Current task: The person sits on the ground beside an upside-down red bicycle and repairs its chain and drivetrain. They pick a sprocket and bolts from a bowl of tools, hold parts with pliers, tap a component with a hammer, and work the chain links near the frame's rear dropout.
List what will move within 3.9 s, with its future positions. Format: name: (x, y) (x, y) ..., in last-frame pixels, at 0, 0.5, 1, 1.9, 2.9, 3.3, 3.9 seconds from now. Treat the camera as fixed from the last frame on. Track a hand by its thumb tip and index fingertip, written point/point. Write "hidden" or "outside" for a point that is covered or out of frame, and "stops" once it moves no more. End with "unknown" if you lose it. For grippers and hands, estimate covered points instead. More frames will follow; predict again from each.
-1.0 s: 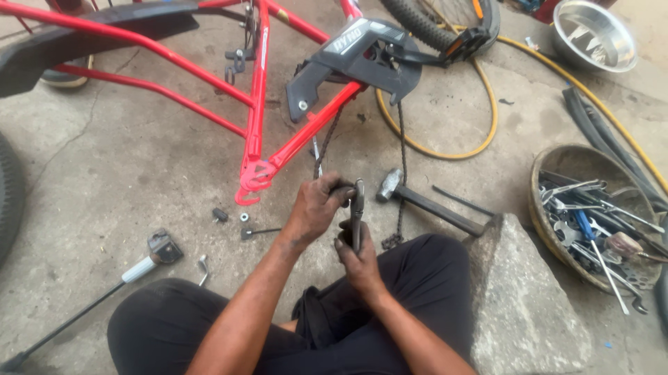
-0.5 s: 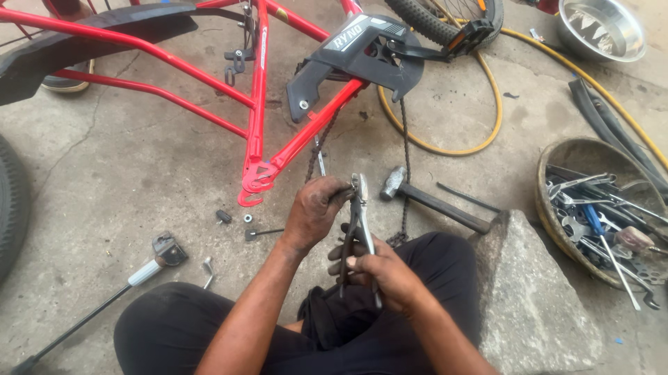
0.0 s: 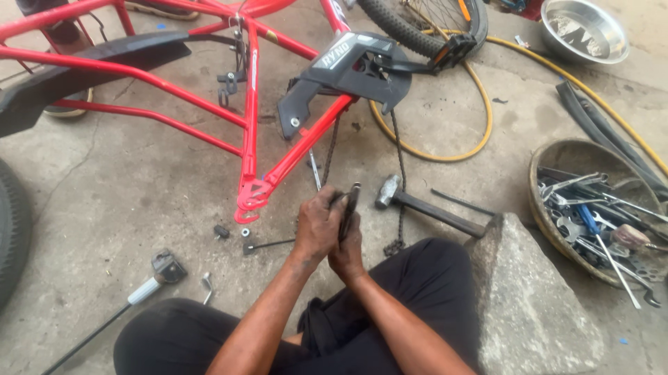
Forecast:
silver metal pliers: (350, 211) (344, 215) (349, 233) (343, 233) (346, 224) (335, 228) (357, 260)
dark bicycle chain: (329, 161) (325, 159) (315, 163) (311, 163) (324, 156) (312, 165) (303, 191)
left hand: (341, 197)/(340, 198) (337, 200)/(336, 199) (333, 200)/(331, 198) (322, 199)/(324, 197) (330, 204)/(331, 199) (324, 209)/(326, 201) (297, 245)/(302, 224)
right hand: (326, 226)/(338, 215) (332, 247)/(335, 230) (347, 259)/(334, 252) (335, 264)/(329, 237) (341, 252)/(337, 241) (327, 251)/(317, 243) (416, 273)/(425, 250)

